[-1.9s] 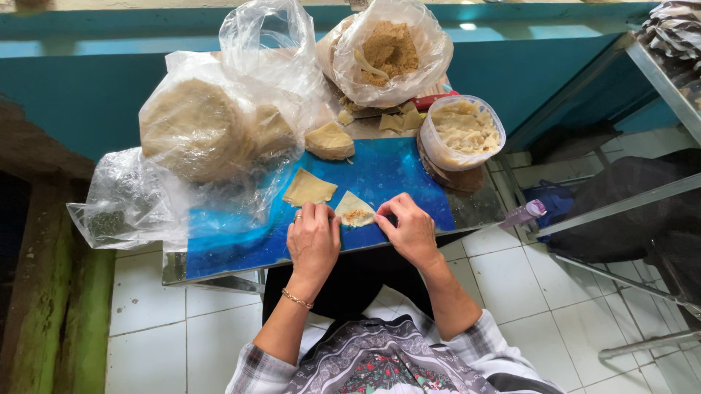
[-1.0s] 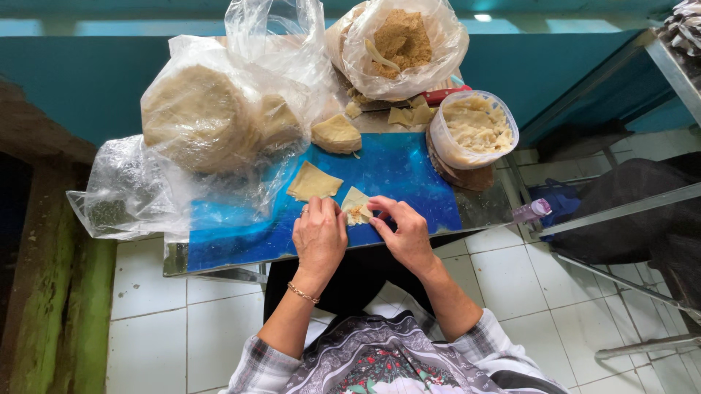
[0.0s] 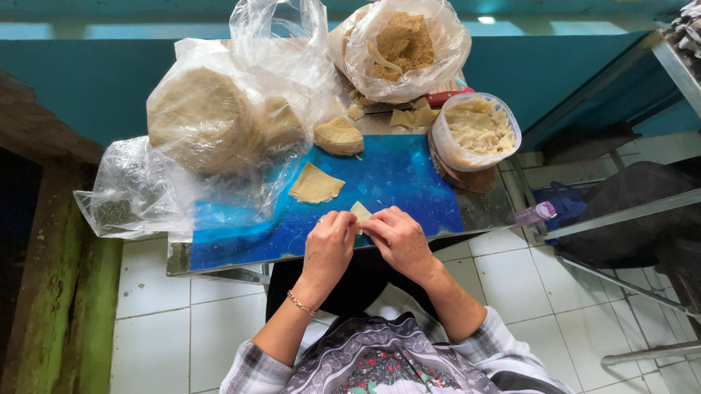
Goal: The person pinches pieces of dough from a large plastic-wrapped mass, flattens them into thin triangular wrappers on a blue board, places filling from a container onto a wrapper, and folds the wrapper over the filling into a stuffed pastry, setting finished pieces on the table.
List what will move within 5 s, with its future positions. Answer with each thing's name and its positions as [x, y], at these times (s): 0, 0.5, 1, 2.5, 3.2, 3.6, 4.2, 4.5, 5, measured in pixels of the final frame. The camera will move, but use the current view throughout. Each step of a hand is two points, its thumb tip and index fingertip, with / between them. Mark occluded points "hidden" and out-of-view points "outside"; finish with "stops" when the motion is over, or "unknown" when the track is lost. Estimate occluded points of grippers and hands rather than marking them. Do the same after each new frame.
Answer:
right hand: [369, 234]/[365, 226] [364, 227]/[366, 223] [362, 232]/[359, 222] [359, 221]/[363, 215] [465, 162]/[472, 154] [443, 169]/[440, 160] [381, 206]/[357, 197] [360, 226]/[362, 216] [364, 219]/[363, 208]

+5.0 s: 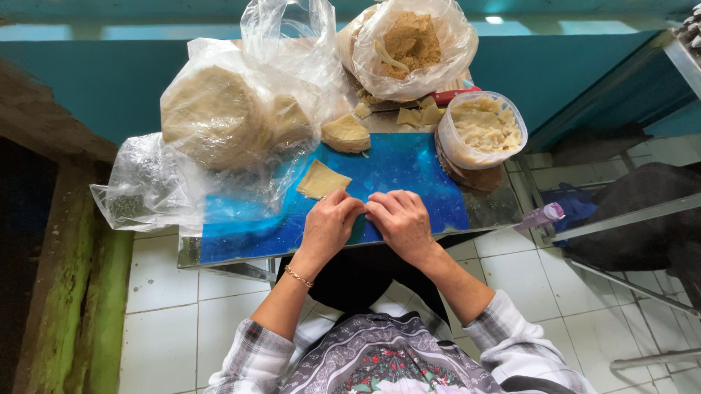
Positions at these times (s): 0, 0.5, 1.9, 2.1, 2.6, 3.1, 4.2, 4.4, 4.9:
small filled pastry wrapper: [365, 207] [362, 197] hidden [285, 36] stops
pale thin triangular dough wrapper: hidden hidden [351, 147] [386, 152] [361, 201] [368, 207] stops
left hand: [361, 211]/[361, 208] [361, 195]/[356, 197] [332, 207]/[329, 186] [331, 207]/[328, 189] [358, 204]/[352, 186] [362, 223]/[361, 213] [356, 223]/[357, 215] stops
right hand: [370, 216]/[370, 205] [365, 203]/[364, 193] [361, 143]/[358, 145] [395, 152]/[394, 151] [376, 201]/[367, 195] [399, 204]/[393, 187] [400, 199]/[374, 181] [382, 206]/[362, 188] [382, 208]/[373, 193]

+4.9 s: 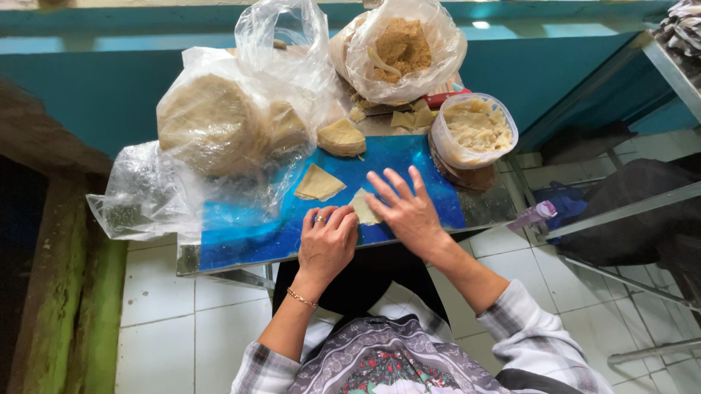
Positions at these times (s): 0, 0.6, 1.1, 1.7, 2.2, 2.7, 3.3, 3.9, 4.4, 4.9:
yellowish fan-shaped dough wrapper: [318, 184] [322, 180] [354, 189] [365, 212] stops
white plastic spoon: [381, 62] [381, 62] [381, 62] [381, 62] [381, 62] [381, 62] [381, 62] [387, 63] [386, 73] [386, 38]
left hand: [354, 223]/[354, 218] [306, 189]/[302, 185] [347, 196]/[333, 186] [364, 222]/[351, 198] [356, 219]/[353, 216] [356, 220]/[354, 212] [356, 221]/[354, 214] [357, 232]/[355, 219] stops
right hand: [379, 210]/[370, 196] [368, 188]/[359, 174] [385, 186]/[380, 168] [378, 207]/[385, 176] [369, 209]/[373, 178] [388, 205]/[359, 195] [423, 162]/[400, 159] [394, 61]/[384, 59] [394, 81]/[389, 76] [388, 53]/[390, 56]

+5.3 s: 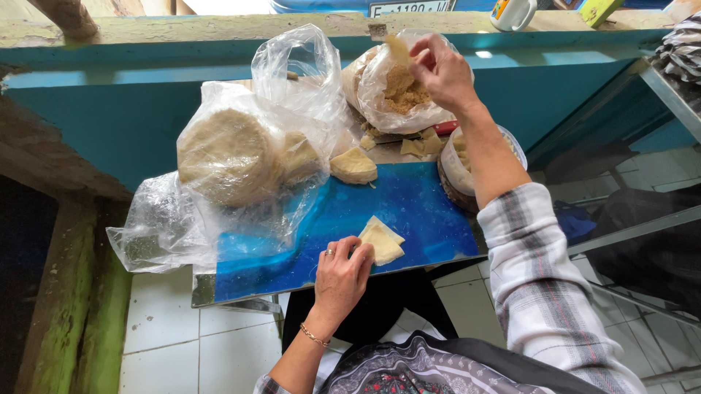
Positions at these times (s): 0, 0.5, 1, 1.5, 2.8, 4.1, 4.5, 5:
white plastic spoon: [399, 50] [411, 95] [411, 137] [389, 243] [414, 85] [409, 98] stops
left hand: [368, 257]/[368, 250] [369, 258]/[368, 250] [364, 259]/[362, 253] [375, 253]/[382, 240] [361, 253]/[355, 246] [363, 248]/[361, 248] [360, 249]/[359, 249] [375, 259]/[371, 255]
right hand: [415, 64]/[417, 55] [427, 86]/[421, 88] [430, 132]/[426, 131] [400, 235]/[400, 233] [431, 84]/[430, 85] [394, 251]/[397, 241] [381, 261]/[389, 251] [379, 268]/[389, 253]

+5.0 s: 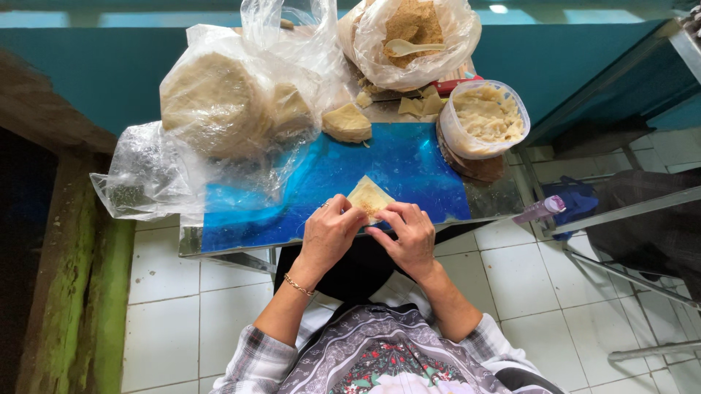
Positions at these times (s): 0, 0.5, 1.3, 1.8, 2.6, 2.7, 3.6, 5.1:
left hand: [366, 220]/[362, 216] [365, 218]/[362, 217] [365, 210]/[361, 208] [365, 208]/[360, 206] [370, 214]/[364, 213] [364, 217]/[359, 210] [351, 214]/[350, 202] [372, 210]/[361, 213]
right hand: [369, 229]/[380, 214] [386, 218]/[392, 211] [368, 224]/[380, 210] [379, 215]/[384, 211] [377, 216]/[380, 210] [379, 217]/[380, 210] [396, 220]/[392, 216] [395, 226]/[379, 212]

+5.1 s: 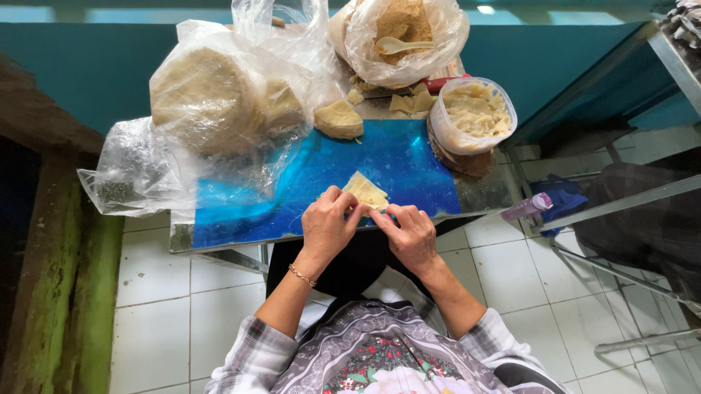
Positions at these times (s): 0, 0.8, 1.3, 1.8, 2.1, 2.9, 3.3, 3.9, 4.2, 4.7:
left hand: [363, 206]/[353, 209] [365, 218]/[365, 208] [366, 206]/[360, 206] [351, 216]/[346, 202] [353, 211]/[352, 210] [362, 209]/[348, 195] [361, 214]/[357, 206] [349, 213]/[352, 210] stops
right hand: [386, 221]/[370, 208] [387, 228]/[375, 213] [386, 207]/[389, 204] [390, 210]/[384, 199] [385, 214]/[380, 203] [375, 208]/[383, 200] [368, 209]/[379, 199] [362, 221]/[360, 203] [383, 214]/[368, 205] [413, 221]/[400, 212]

